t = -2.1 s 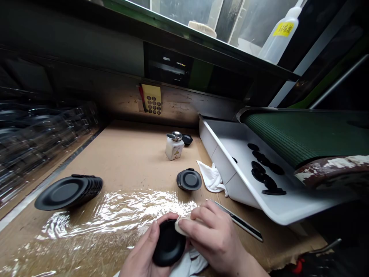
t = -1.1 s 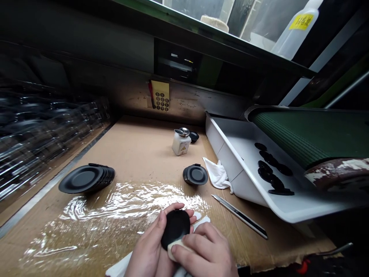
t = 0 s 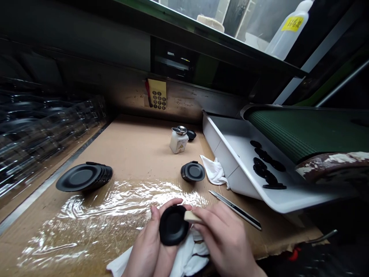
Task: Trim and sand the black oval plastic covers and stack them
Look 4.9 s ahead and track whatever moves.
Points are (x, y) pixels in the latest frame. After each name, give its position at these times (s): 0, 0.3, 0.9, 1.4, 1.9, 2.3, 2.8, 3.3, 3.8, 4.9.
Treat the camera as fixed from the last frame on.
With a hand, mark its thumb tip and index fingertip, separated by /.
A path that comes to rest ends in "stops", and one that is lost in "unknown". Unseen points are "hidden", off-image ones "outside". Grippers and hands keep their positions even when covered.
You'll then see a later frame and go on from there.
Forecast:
black oval plastic cover: (174, 225) (175, 223) (177, 226) (177, 226) (178, 231) (176, 223) (173, 225) (170, 221) stops
beige sanding sponge: (193, 218) (174, 225) (186, 213) (197, 194) (204, 202) (203, 209) (214, 216) stops
metal utility knife: (238, 211) (238, 211) (238, 211) (238, 211) (238, 211) (238, 211) (228, 203) (181, 215) (172, 216) (170, 219)
left hand: (162, 203)/(181, 199) (160, 203)/(179, 199) (165, 204)/(183, 202) (164, 203)/(181, 198) (171, 205)/(185, 201) (165, 204)/(177, 196) (169, 208)/(176, 201) (166, 210)/(172, 195) stops
right hand: (201, 224)/(192, 213) (176, 234)/(170, 219) (191, 224)/(182, 212) (193, 199)/(191, 188) (204, 203)/(196, 203) (208, 220)/(199, 208) (223, 199)/(221, 199) (189, 221)/(182, 207) (182, 223)/(175, 209) (181, 228)/(173, 214)

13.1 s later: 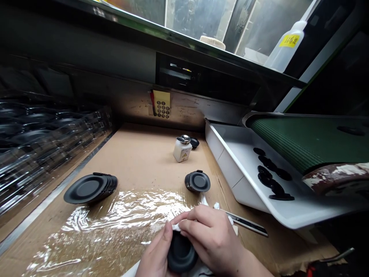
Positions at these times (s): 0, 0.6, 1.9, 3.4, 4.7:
black oval plastic cover: (181, 251) (183, 250) (179, 240) (176, 235) (182, 241)
beige sanding sponge: hidden hidden (221, 233) (221, 233) (226, 218)
metal utility knife: (244, 222) (244, 222) (232, 211) (180, 239) hidden
white wiping cloth: (203, 208) (200, 212) (224, 190) stops
left hand: (173, 220)/(183, 211) (178, 220)/(186, 225) (174, 221)/(180, 214) (167, 222)/(176, 210) (176, 224)/(185, 210)
right hand: (185, 230)/(178, 230) (188, 221)/(193, 231) (232, 213)/(227, 208) (191, 247)/(182, 229) (227, 228)/(217, 209)

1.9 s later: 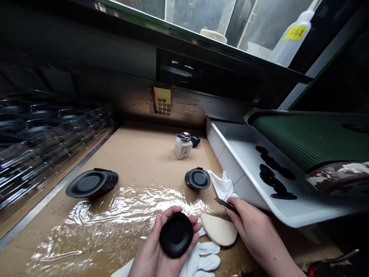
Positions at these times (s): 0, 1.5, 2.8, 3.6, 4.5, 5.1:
beige sanding sponge: (219, 229) (219, 229) (225, 215) (213, 218) (200, 241) (197, 248)
metal utility knife: (231, 208) (178, 234) hidden (242, 219) stops
left hand: (172, 216)/(178, 209) (166, 218)/(175, 206) (174, 219)/(183, 206) (174, 213)/(185, 207) (172, 213)/(186, 208) (171, 213)/(187, 211)
right hand: (231, 210)/(226, 205) (189, 242)/(180, 224) (226, 225)/(216, 205) (213, 220)/(205, 208) (213, 251)/(200, 243) (204, 253)/(192, 247)

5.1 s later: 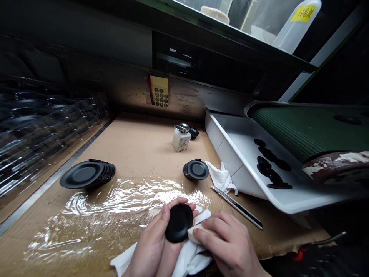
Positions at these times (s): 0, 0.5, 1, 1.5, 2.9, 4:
black oval plastic cover: (179, 222) (174, 225) (176, 223) (178, 222) (178, 224) (203, 174)
beige sanding sponge: (195, 234) (174, 218) (186, 218) (188, 218) (209, 189) (220, 209)
left hand: (168, 203)/(185, 200) (164, 202)/(181, 198) (165, 201)/(184, 199) (166, 201)/(186, 201) (169, 203)/(184, 197) (163, 197)/(186, 196)
right hand: (201, 239)/(190, 234) (181, 221)/(171, 215) (189, 225)/(184, 210) (195, 226)/(186, 215) (208, 192)/(205, 182) (207, 162)/(204, 166)

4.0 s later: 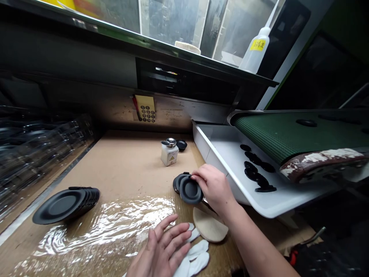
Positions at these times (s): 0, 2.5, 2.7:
white wiping cloth: (206, 192) (206, 192) (199, 180)
black oval plastic cover: (266, 189) hidden (168, 251)
right hand: (194, 177)/(192, 182) (210, 205)/(202, 196) (203, 184)/(200, 181)

